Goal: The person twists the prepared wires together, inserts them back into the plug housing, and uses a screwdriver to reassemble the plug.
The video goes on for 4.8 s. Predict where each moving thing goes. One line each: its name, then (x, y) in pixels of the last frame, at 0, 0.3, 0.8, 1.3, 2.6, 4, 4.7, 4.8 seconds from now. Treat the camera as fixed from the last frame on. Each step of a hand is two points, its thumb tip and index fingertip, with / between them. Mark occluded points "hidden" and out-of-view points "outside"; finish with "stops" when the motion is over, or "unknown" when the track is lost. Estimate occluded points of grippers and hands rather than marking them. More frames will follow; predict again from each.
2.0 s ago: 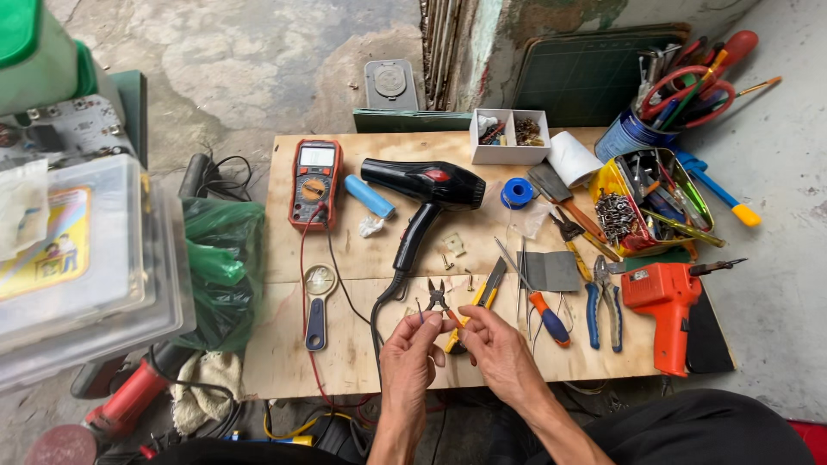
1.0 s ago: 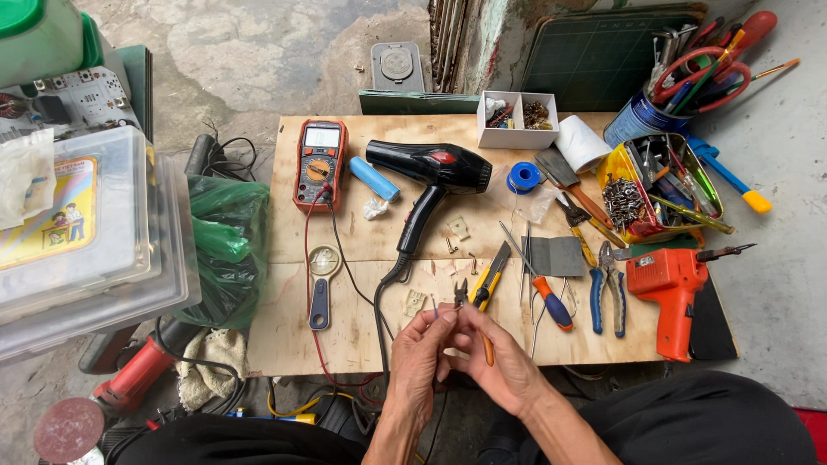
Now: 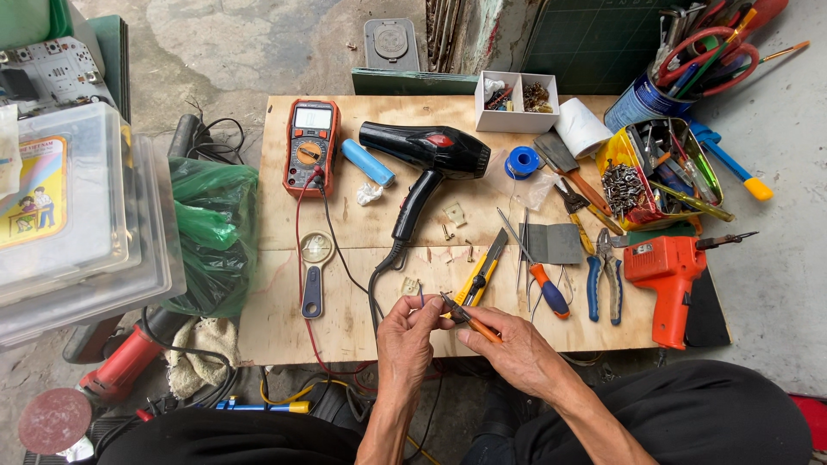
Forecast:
orange-handled wire cutters: (472, 322) (473, 323) (472, 323) (471, 322) (484, 280) (472, 317) stops
right hand: (461, 334)/(443, 316) (462, 335)/(447, 317) (457, 330)/(449, 319) (457, 328)/(454, 325) (462, 286)/(462, 285) (457, 326)/(442, 316) stops

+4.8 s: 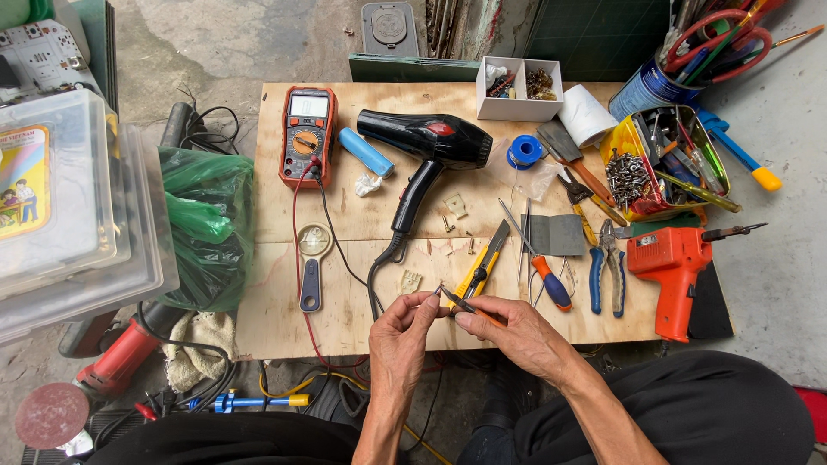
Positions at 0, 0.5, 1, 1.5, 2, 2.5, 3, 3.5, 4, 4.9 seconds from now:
orange-handled wire cutters: (473, 310) (473, 311) (472, 312) (473, 313) (468, 317) (502, 277) (511, 277) stops
yellow-handled needle-nose pliers: (583, 200) (583, 200) (583, 200) (583, 200) (583, 200) (583, 200) (583, 200) (583, 200) (575, 189) (646, 168)
black power cord with stripped wire ends: (434, 294) (438, 297) (437, 298) (438, 299) (433, 299) (399, 288) (408, 286) (417, 283) (395, 281) (408, 269)
left hand: (434, 299)/(440, 300) (440, 303)/(444, 303) (439, 302)/(444, 304) (441, 304)/(446, 304) (432, 303)/(437, 305) (396, 294)/(406, 287) (407, 294)/(407, 289) (419, 289)/(417, 283) (395, 285)/(392, 281) (409, 274)/(413, 277)
right hand: (460, 319)/(444, 313) (460, 321)/(445, 310) (462, 322)/(445, 310) (461, 325)/(444, 315) (449, 325)/(474, 338) (489, 286)/(510, 272) (467, 320)/(472, 308) (640, 246)/(634, 232) (565, 198)/(586, 187) (612, 171)/(604, 144)

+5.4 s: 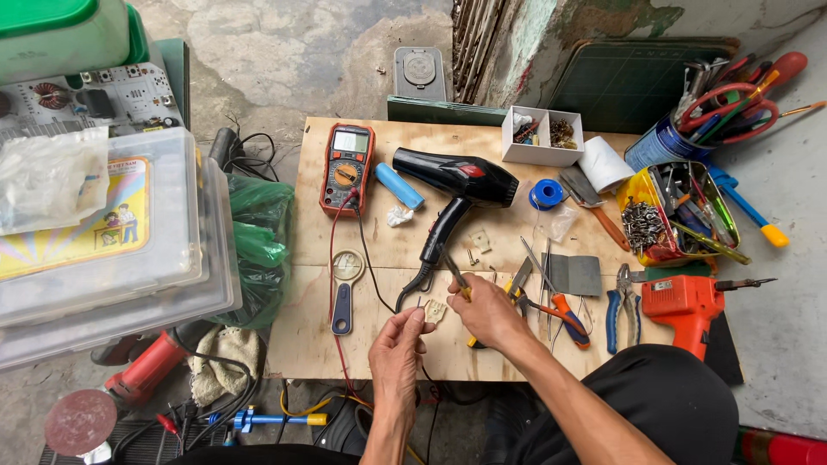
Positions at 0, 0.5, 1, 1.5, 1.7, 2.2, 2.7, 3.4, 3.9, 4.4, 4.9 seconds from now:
yellow-handled needle-nose pliers: (467, 292) (454, 294) (457, 296) (459, 294) (460, 295) (453, 307) (455, 304) (466, 300) (463, 298) (469, 304) (479, 311)
black power cord with stripped wire ends: (420, 309) (428, 314) (435, 317) (437, 316) (437, 316) (433, 319) (434, 319) (437, 315) (436, 314) (441, 311) (439, 319)
left hand: (420, 313)/(422, 312) (427, 322)/(423, 312) (433, 325)/(433, 318) (435, 327)/(433, 320) (434, 326)/(433, 320) (431, 328)/(433, 324) (431, 325)/(432, 323) (433, 323)/(434, 321) (433, 322)/(433, 320) (444, 314)/(441, 314) (440, 320)/(438, 325)
right hand: (451, 296)/(453, 296) (447, 300)/(450, 304) (448, 299)/(451, 306) (448, 296)/(451, 303) (449, 299)/(453, 305) (446, 314)/(455, 320) (442, 311)/(456, 317) (454, 305)/(466, 317) (450, 302)/(464, 314) (454, 305)/(462, 314) (460, 311)/(460, 326)

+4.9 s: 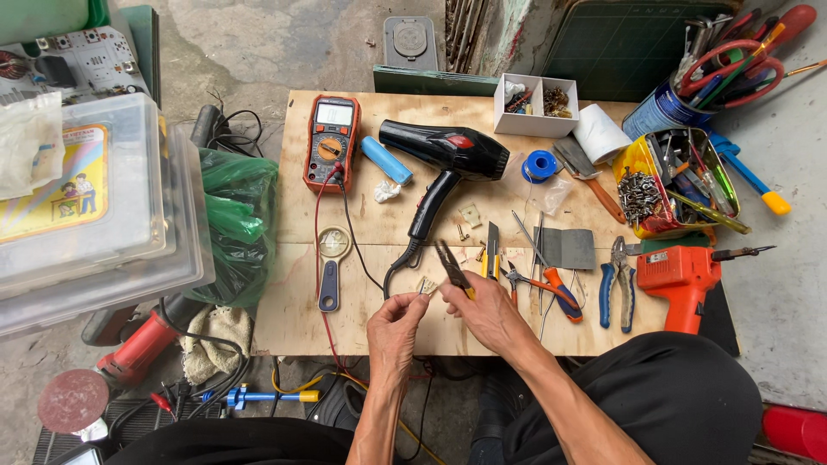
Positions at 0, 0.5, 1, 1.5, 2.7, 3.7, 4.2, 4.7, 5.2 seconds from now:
yellow-handled needle-nose pliers: (463, 284) (458, 323) (455, 326) stops
right hand: (444, 285)/(445, 301) (443, 324)/(462, 342) (438, 324)/(444, 333) (437, 324)/(442, 314) (433, 327)/(444, 332) (432, 325)/(446, 330) stops

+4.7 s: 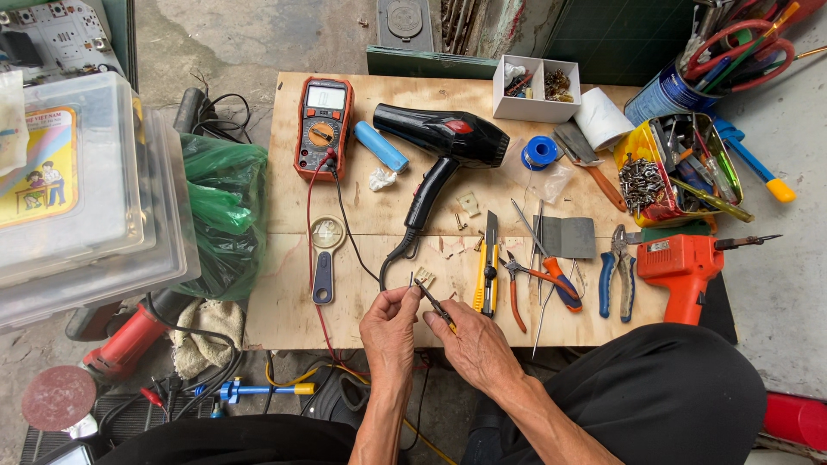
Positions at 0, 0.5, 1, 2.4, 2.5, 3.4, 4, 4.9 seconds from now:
yellow-handled needle-nose pliers: (448, 320) (448, 320) (449, 321) (457, 313) (459, 313) (471, 302) (464, 311) (457, 321)
right hand: (428, 317)/(440, 321) (429, 318)/(439, 317) (429, 318)/(444, 323) (438, 312)/(451, 311) (438, 310)/(455, 319) (453, 301)/(453, 311) (446, 309)/(463, 328) (441, 320)/(457, 337)

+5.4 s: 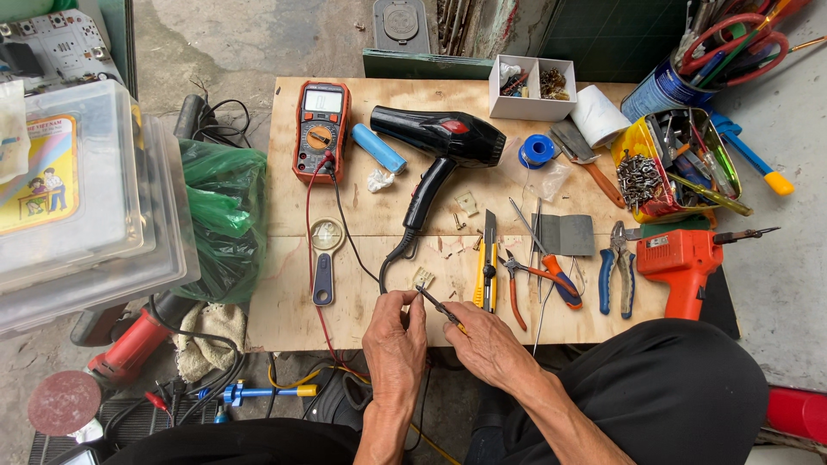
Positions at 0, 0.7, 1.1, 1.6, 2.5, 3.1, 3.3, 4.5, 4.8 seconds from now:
yellow-handled needle-nose pliers: (456, 322) (451, 323) (453, 322) (458, 317) (505, 293) (495, 299) (472, 309) (469, 301) (462, 302)
black power cord with stripped wire ends: (416, 294) (410, 297) (413, 297) (415, 295) (422, 294) (424, 292) (422, 295) (433, 297) (429, 295)
left hand: (420, 302)/(417, 302) (414, 304)/(413, 305) (416, 304)/(418, 307) (419, 301)/(419, 305) (419, 300)/(425, 301) (421, 299)/(423, 301) (417, 297)/(421, 308) (429, 299)/(435, 305) (427, 301)/(433, 310)
right hand: (451, 326)/(440, 305) (456, 332)/(443, 299) (443, 326)/(446, 309) (442, 315)/(453, 322) (433, 298)/(423, 288) (440, 284)/(435, 286) (430, 310)/(422, 289) (447, 303)/(448, 312) (439, 304)/(438, 303)

